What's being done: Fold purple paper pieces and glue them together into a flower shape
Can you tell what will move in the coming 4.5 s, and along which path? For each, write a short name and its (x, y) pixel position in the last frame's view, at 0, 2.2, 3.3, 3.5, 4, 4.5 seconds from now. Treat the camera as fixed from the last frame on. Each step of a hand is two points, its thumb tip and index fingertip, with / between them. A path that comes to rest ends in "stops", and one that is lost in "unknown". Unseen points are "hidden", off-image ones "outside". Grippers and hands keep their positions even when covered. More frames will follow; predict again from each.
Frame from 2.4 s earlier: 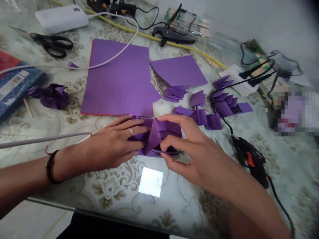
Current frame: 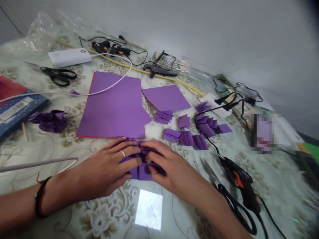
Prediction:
folded purple paper box piece: (145, 161) (154, 160) stops
purple paper base with folded pockets: (134, 159) (143, 158) stops
left hand: (131, 171)/(141, 166) (140, 162)/(148, 153) (145, 168)/(157, 158) (147, 168)/(156, 158) (146, 167)/(157, 158) (145, 172)/(159, 162)

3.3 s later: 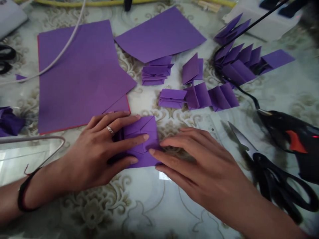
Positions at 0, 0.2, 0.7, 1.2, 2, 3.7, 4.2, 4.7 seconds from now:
folded purple paper box piece: (141, 141) (141, 141) (141, 142) (142, 142) (138, 145) (136, 171) (140, 150) (138, 149)
purple paper base with folded pockets: (125, 142) (125, 143) (125, 143) (127, 142) (125, 148) (136, 212) (137, 183) (138, 185)
left hand: (134, 155)/(147, 139) (134, 154)/(146, 140) (133, 154)/(147, 139) (134, 158)/(149, 144) (132, 157)/(148, 140) (126, 154)/(125, 163) (131, 162)/(134, 159) (128, 160)/(129, 170)
right hand: (161, 158)/(151, 152) (162, 158)/(153, 158) (170, 161)/(159, 162) (171, 179)/(159, 176) (159, 175)/(148, 167) (148, 171)/(175, 185) (149, 159)/(163, 173) (155, 159)/(176, 176)

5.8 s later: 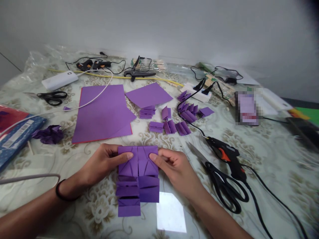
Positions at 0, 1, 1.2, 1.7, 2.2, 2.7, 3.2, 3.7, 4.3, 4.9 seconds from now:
folded purple paper box piece: (138, 161) (133, 174) (139, 160) (142, 151) (148, 152) (142, 160) (146, 173) (147, 182) (145, 179) (140, 171)
purple paper base with folded pockets: (138, 181) (135, 196) (137, 181) (137, 172) (140, 174) (135, 183) (134, 194) (129, 203) (130, 199) (128, 194)
left hand: (134, 155)/(132, 164) (133, 153)/(131, 161) (128, 145)/(130, 140) (133, 173)/(138, 160) (127, 171)/(135, 176) (128, 164)/(138, 160) (127, 169)/(146, 172) (133, 173)/(140, 174) (135, 176)/(148, 178) (129, 171)/(130, 178)
right hand: (149, 152)/(168, 167) (138, 164)/(150, 176) (148, 153)/(147, 148) (147, 162)/(140, 145) (159, 147)/(156, 138) (146, 171)/(138, 152) (145, 172)/(148, 170) (157, 182)/(161, 184) (153, 175)/(151, 172) (141, 179)/(140, 180)

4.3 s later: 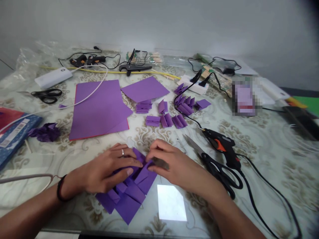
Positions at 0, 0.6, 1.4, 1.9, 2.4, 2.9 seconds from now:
folded purple paper box piece: (141, 171) (137, 165) (140, 151) (143, 150) (149, 151) (150, 150)
purple paper base with folded pockets: (127, 191) (125, 186) (130, 170) (133, 168) (134, 166) (136, 165)
left hand: (131, 169)/(144, 170) (125, 165)/(127, 171) (123, 161)/(126, 152) (128, 168)/(135, 149) (127, 159)/(132, 145) (130, 170)/(138, 152)
right hand: (150, 167)/(147, 164) (137, 172)/(137, 173) (137, 162)/(134, 157) (142, 159)/(137, 158) (145, 154)/(142, 151) (143, 164)/(139, 170)

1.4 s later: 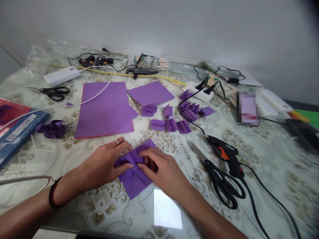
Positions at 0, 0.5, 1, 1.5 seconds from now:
folded purple paper box piece: (145, 153) (148, 153) (155, 154) (156, 153)
purple paper base with folded pockets: (134, 172) (137, 170) (140, 168) (142, 167)
left hand: (127, 162)/(130, 153) (131, 169)/(140, 151) (132, 160)/(139, 147) (136, 172)/(145, 154)
right hand: (141, 164)/(138, 159) (147, 162)/(142, 160) (151, 157)/(147, 154) (149, 167)/(146, 172)

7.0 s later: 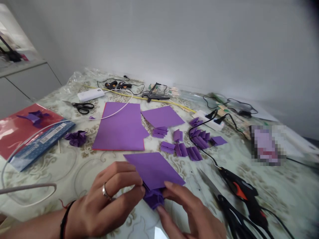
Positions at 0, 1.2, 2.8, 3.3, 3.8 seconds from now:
purple paper base with folded pockets: (154, 174) (218, 192) (211, 176) (206, 170) (208, 169)
left hand: (132, 189)/(141, 195) (178, 182)/(222, 215) unknown

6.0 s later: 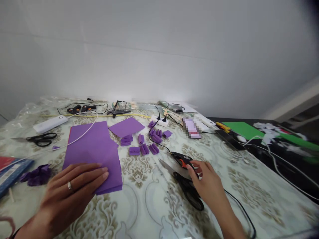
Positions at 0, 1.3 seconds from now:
right hand: (187, 163)/(189, 163) (129, 178)/(128, 175)

